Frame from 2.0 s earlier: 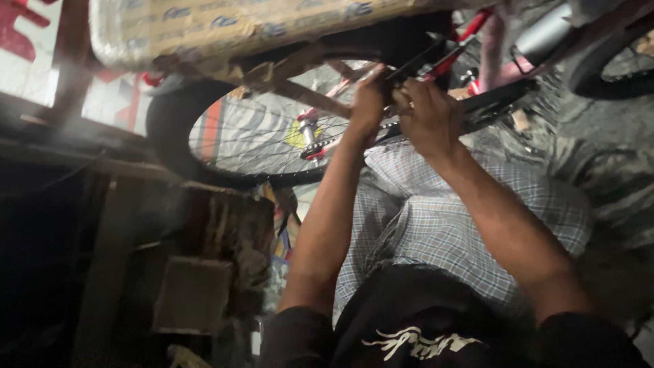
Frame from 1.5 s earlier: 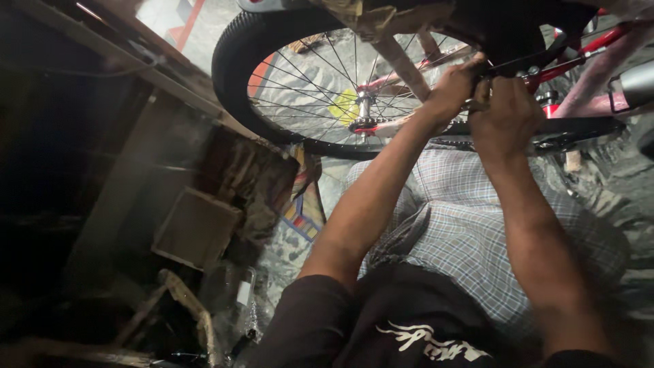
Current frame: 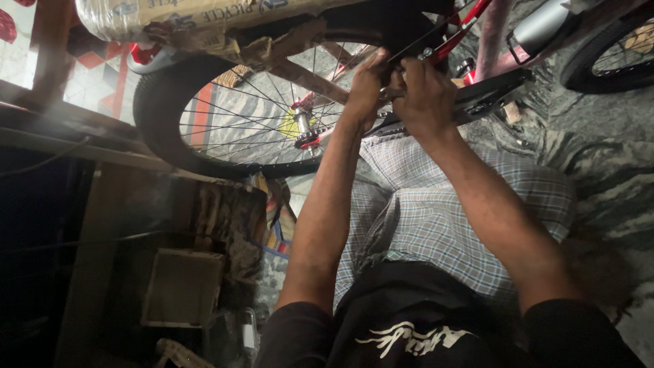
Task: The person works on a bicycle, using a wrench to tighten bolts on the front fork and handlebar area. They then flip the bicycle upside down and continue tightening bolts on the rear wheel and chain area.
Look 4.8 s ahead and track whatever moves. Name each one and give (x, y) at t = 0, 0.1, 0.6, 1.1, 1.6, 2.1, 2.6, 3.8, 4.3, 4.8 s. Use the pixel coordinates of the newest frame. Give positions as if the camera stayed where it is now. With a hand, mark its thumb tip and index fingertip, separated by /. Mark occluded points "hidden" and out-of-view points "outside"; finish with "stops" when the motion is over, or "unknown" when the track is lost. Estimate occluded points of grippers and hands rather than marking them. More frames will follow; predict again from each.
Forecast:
small silver wrench: (392, 91) (392, 91) (390, 88) (393, 83) (437, 110) (435, 117) (430, 112) (406, 100) (410, 85) (410, 76)
left hand: (382, 54)/(396, 58) (382, 53)/(396, 56) (383, 54)/(395, 60) (378, 54)/(393, 61) (398, 69)/(394, 74) (396, 66)/(391, 75) (392, 67)/(393, 64) (376, 54)/(385, 57) stops
right hand: (396, 75)/(404, 65) (397, 75)/(404, 64) (394, 75)/(405, 71) (398, 84)/(403, 78) (438, 114)/(445, 113) (438, 123)/(440, 118) (431, 119)/(427, 110) (410, 109)/(415, 113) (409, 104)/(413, 107) (412, 97)/(409, 97)

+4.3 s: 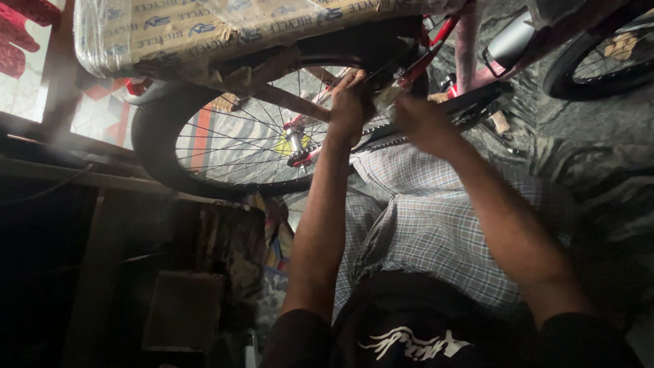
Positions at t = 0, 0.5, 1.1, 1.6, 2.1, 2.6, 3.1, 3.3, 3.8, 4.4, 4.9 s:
small silver wrench: (392, 101) (392, 93) (379, 97) (372, 95) (375, 95) (373, 96) (377, 96) (373, 95) (382, 98) (406, 124) (408, 123)
left hand: (361, 73)/(370, 76) (361, 70)/(369, 73) (378, 94)/(374, 87) (358, 78)/(370, 78) (362, 75)/(372, 77) (361, 72)/(370, 80) (361, 73)/(372, 80) (361, 71)/(373, 80) (368, 78)/(377, 80) (376, 91)/(376, 89) (361, 76)/(375, 90)
right hand: (392, 119)/(397, 122) (395, 112)/(393, 112) (379, 96)/(389, 87) (376, 104)/(383, 98) (379, 99)/(382, 91) (378, 97)/(382, 88) (377, 98)/(386, 87) (375, 94)/(383, 93) (383, 110)/(389, 103) (405, 131)/(406, 128) (405, 125)/(416, 124)

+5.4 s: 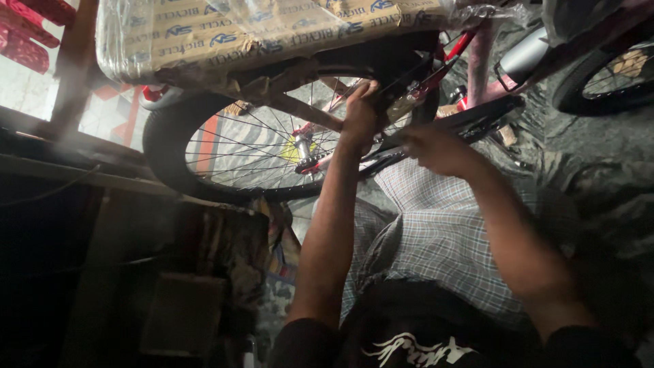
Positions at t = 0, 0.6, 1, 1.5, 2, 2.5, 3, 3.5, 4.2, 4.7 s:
small silver wrench: (394, 140) (402, 115) (403, 110) (404, 124) (408, 103) (406, 111) (392, 141) (413, 142) (446, 121) (447, 111)
left hand: (374, 83)/(384, 88) (378, 86)/(387, 85) (376, 86)/(386, 85) (374, 83)/(388, 85) (375, 81)/(388, 86) (375, 81)/(389, 87) (381, 90)/(388, 100) (387, 100)/(387, 96) (381, 90)/(372, 81) (380, 94)/(377, 86)
right hand: (400, 149)/(395, 144) (406, 133)/(409, 137) (408, 130)/(412, 136) (412, 126)/(410, 127) (425, 105)/(422, 95) (412, 120)/(409, 126) (392, 136)/(385, 143) (417, 160)/(408, 163) (450, 136)/(442, 140) (450, 128)/(442, 134)

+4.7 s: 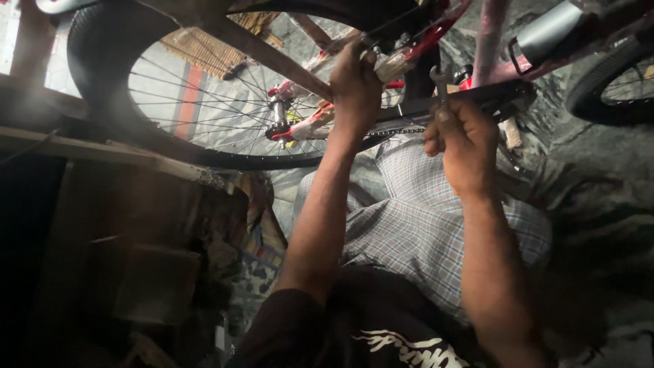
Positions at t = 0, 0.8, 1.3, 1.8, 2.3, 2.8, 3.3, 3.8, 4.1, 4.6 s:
small silver wrench: (441, 90) (431, 96) (423, 100) (416, 104) (407, 126) (383, 106) (383, 104) (385, 102) (368, 110) (378, 154)
red bicycle in packing wrap: (467, 43) (463, 15) (456, 15) (450, 60) (445, 83) (449, 79) (452, 78) (450, 76) (450, 77) (444, 77)
left hand: (369, 56)/(366, 44) (378, 4)/(379, 6) (376, 10)/(378, 1) (363, 87)/(367, 74) (365, 82)/(367, 81) (354, 64)/(368, 84) (357, 65)/(370, 82) (357, 67)/(368, 91) (360, 68)/(372, 84) (371, 109)/(364, 100)
right hand: (441, 113)/(431, 119) (431, 115)/(423, 120) (424, 117)/(418, 123) (420, 121)/(413, 128) (411, 139)/(407, 135) (393, 116)/(392, 123) (394, 115)/(394, 114) (394, 114)/(395, 107) (369, 119)/(365, 132) (379, 155)/(376, 163)

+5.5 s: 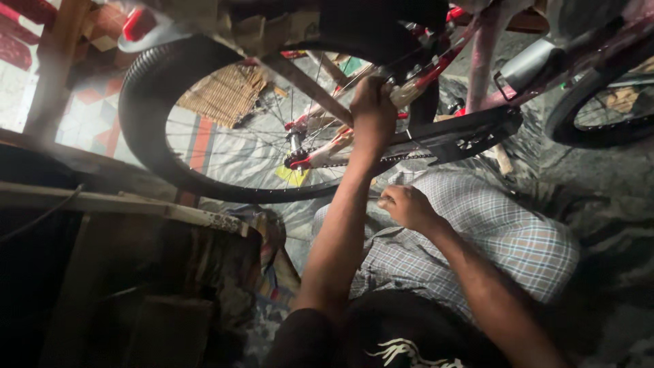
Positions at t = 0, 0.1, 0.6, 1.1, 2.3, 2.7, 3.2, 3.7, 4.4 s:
small silver wrench: (380, 198) (379, 196) (382, 198) hidden (418, 146) (415, 132) (415, 132) (408, 136) (417, 145)
red bicycle in packing wrap: (460, 70) (461, 63) (461, 78) (480, 121) (466, 105) (465, 102) (466, 103) (464, 106) (465, 109)
left hand: (386, 84)/(384, 82) (386, 81)/(383, 80) (387, 95)/(387, 91) (400, 172)/(397, 162) (388, 131)/(392, 131) (396, 132)/(395, 121) (394, 134)/(400, 117) (391, 127)/(402, 121) (389, 131)/(391, 137)
right hand: (380, 203)/(385, 198) (381, 201)/(386, 197) (385, 201)/(391, 196) (392, 204)/(391, 198) (433, 159)/(432, 152) (426, 137)/(430, 135) (423, 132)/(427, 130) (418, 138)/(417, 136) (422, 160)/(425, 155)

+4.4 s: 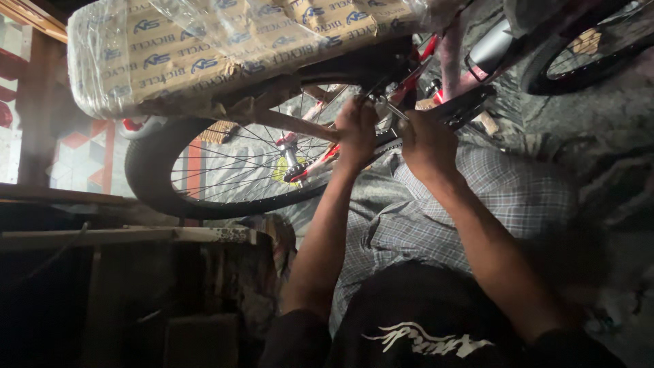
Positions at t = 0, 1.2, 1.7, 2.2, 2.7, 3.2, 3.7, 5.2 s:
small silver wrench: (396, 111) hidden (377, 112) (365, 101) (366, 104) (373, 112) (369, 106) (378, 168)
red bicycle in packing wrap: (434, 70) (424, 73) (423, 75) (426, 78) (426, 80) (430, 79) (430, 76) (440, 57)
left hand: (369, 106)/(371, 111) (380, 117)/(375, 103) (367, 108)/(367, 101) (381, 120)/(371, 106) (381, 122)/(373, 112) (371, 117)/(368, 105) (374, 116)/(368, 102) (365, 107)/(366, 103)
right hand: (403, 125)/(406, 120) (369, 122)/(375, 118) (387, 130)/(390, 123) (363, 123)/(369, 119) (349, 123)/(372, 125) (369, 128)/(379, 131) (371, 125)/(380, 122) (393, 169)/(389, 169)

